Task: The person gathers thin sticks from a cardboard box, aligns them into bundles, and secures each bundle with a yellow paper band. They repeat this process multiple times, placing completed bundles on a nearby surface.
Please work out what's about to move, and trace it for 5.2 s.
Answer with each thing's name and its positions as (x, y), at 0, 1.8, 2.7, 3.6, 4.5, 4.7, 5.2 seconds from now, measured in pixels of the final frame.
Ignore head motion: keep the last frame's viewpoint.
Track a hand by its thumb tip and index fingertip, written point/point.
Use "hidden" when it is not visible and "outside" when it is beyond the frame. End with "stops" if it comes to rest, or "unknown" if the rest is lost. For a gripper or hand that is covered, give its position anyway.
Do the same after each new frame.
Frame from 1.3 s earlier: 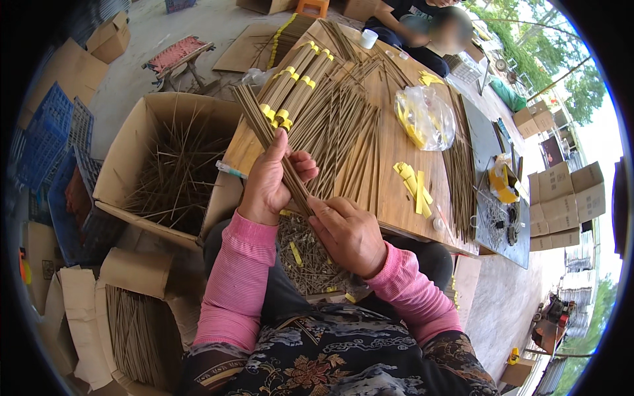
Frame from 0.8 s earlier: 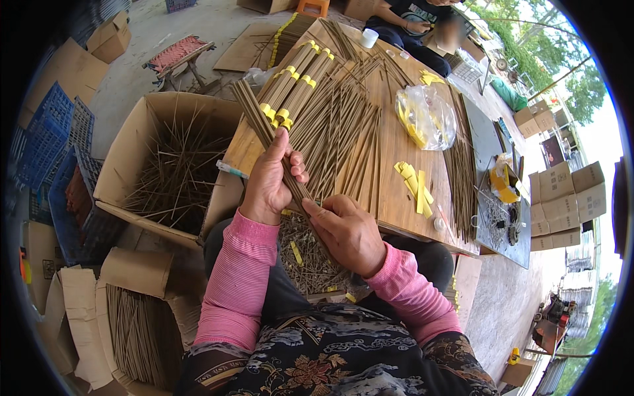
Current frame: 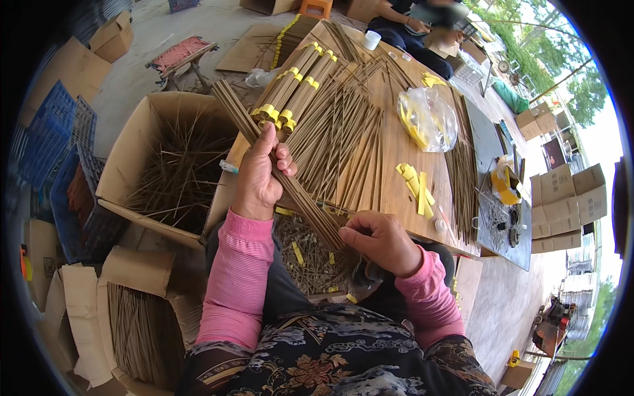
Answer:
bundle of thin brown sticks: (280, 171) (303, 161) (290, 165) (287, 166) (295, 162) stops
left hand: (266, 122)/(272, 145) (334, 165)/(322, 180) (283, 132)/(289, 157) (283, 132)/(288, 156) (283, 132)/(299, 151) (283, 133)/(302, 151) (287, 133)/(310, 154)
right hand: (343, 232)/(350, 231) (259, 23)/(278, 31) (352, 155)/(364, 168) (350, 153)/(353, 161) (312, 184)/(319, 178) (306, 187)/(314, 179) (308, 200)/(305, 179)

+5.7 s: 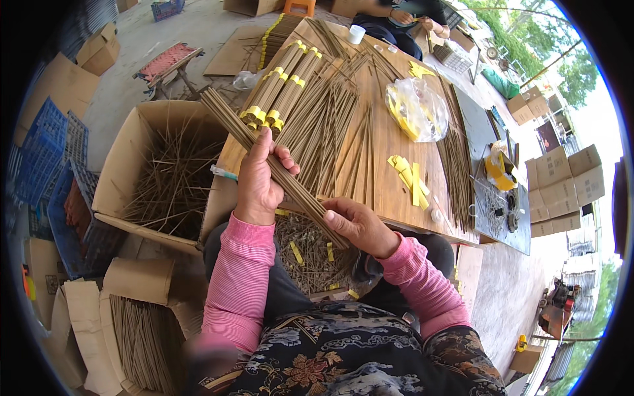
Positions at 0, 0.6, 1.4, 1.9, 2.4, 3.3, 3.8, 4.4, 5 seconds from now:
bundle of thin brown sticks: (274, 167) (281, 167) (352, 139) (391, 153) (390, 149) (411, 145) (399, 143) (410, 137) (404, 179)
left hand: (263, 128)/(269, 144) (271, 130)/(275, 152) (401, 136)/(387, 149) (422, 158)/(410, 164) (437, 124)/(423, 130) (472, 140)/(455, 143) (455, 146)/(437, 149) (462, 126)/(445, 133) (448, 182)/(433, 182)
right hand: (327, 215)/(320, 212) (372, 170)/(378, 170) (382, 203)/(381, 169) (386, 197)/(395, 165) (367, 212)/(365, 211) (382, 180)/(384, 175) (373, 174)/(373, 171) (379, 189)/(380, 182) (376, 230)/(377, 211)

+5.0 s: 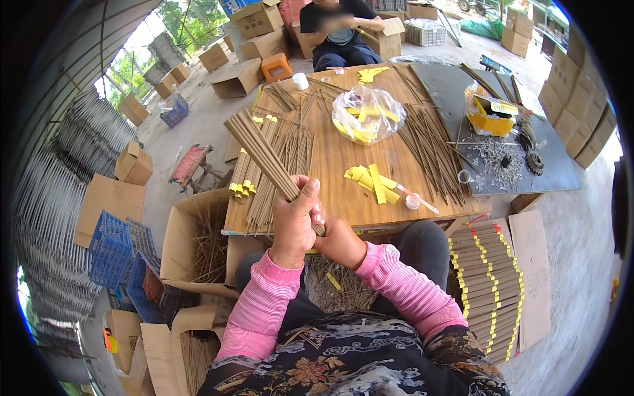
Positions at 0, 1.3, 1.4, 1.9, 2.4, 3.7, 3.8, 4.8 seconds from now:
bundle of thin brown sticks: (292, 194) (347, 233) (349, 237) (345, 250) (344, 244) (343, 269) (340, 270) (326, 265)
left hand: (313, 179)/(308, 186) (340, 251)/(340, 234) (345, 255)/(345, 237) (355, 276)/(346, 267) (353, 271)/(345, 270) (332, 285)/(335, 279) (326, 284)/(335, 285) (314, 280)/(326, 289)
right hand: (303, 239)/(305, 225) (323, 226)/(323, 206) (330, 231)/(330, 217) (354, 200)/(359, 226) (332, 208)/(336, 220) (349, 218)/(352, 245) (344, 220)/(348, 247) (340, 197)/(331, 218)

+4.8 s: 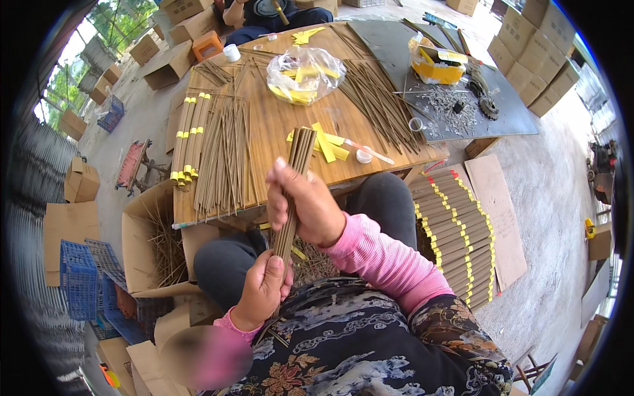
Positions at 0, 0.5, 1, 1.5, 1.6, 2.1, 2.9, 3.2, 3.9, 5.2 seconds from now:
bundle of thin brown sticks: (284, 238) (254, 224) (255, 232) (260, 248) (259, 250) (262, 249) (267, 246) (267, 248) (268, 248) (280, 254)
yellow paper band: (324, 143) (329, 146) (284, 200) (260, 263) (259, 265) (259, 264) (264, 262) (264, 263) (264, 260) (271, 271)
left hand: (275, 256)/(290, 264) (248, 242)/(265, 250) (248, 243)/(267, 250) (255, 259)/(273, 250) (255, 259)/(272, 249) (247, 261)/(273, 249) (255, 257)/(278, 263) (255, 257)/(276, 267) (261, 261)/(276, 246) (261, 267)/(255, 237)
right hand: (284, 159)/(279, 185) (322, 136)/(329, 133) (277, 190)/(271, 192) (265, 264)/(274, 264) (264, 265)/(272, 266) (266, 266)/(277, 264) (269, 263)/(284, 265) (271, 265)/(284, 265) (273, 267)/(279, 263) (282, 279)/(270, 255)

